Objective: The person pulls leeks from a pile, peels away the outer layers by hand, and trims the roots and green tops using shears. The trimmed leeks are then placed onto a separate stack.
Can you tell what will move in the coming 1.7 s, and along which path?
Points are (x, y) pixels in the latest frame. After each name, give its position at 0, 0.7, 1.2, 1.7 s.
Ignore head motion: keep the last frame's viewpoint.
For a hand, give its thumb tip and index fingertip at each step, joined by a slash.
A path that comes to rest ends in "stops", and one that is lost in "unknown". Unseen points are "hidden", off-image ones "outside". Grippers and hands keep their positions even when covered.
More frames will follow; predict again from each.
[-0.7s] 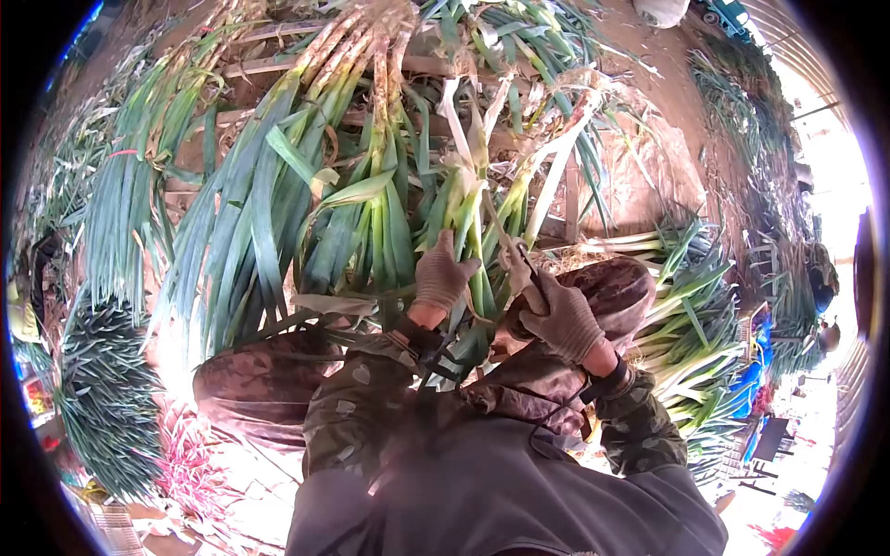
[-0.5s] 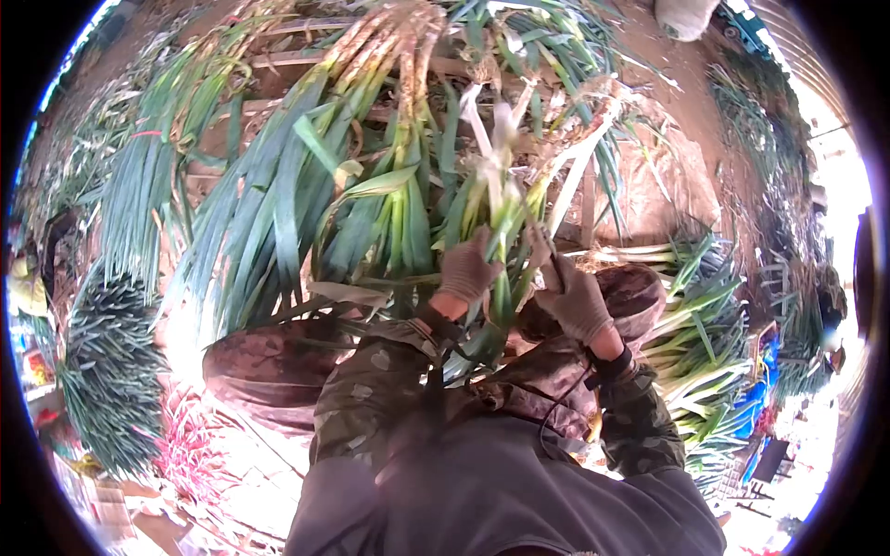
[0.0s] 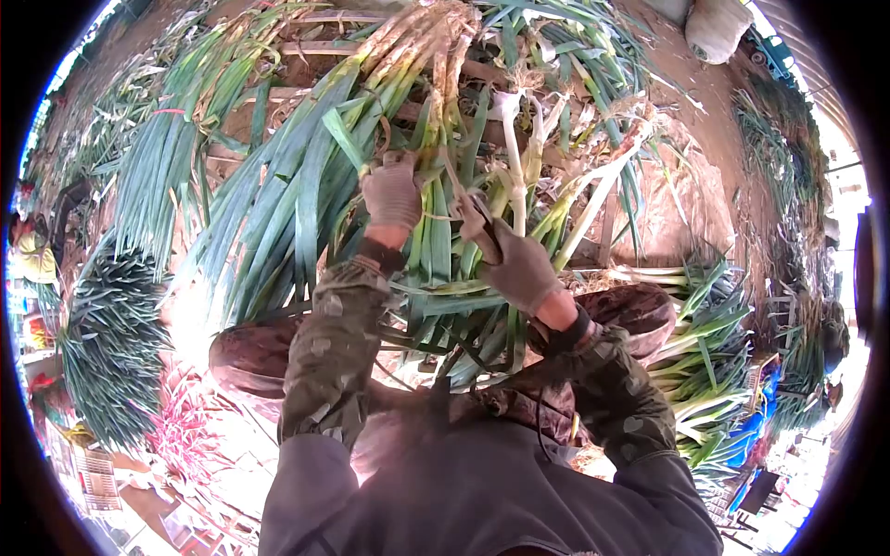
metal shears: (471, 213) (460, 195) (455, 128) (458, 85)
leek with brownish outer skin: (432, 146) (423, 139) (424, 125) (428, 128)
left hand: (418, 173)/(408, 160) (419, 183)/(420, 171) (436, 171)/(422, 163) (441, 177)/(423, 166)
right hand: (482, 267)/(496, 238) (470, 235)/(481, 211) (462, 158)/(474, 145) (456, 107)/(470, 95)

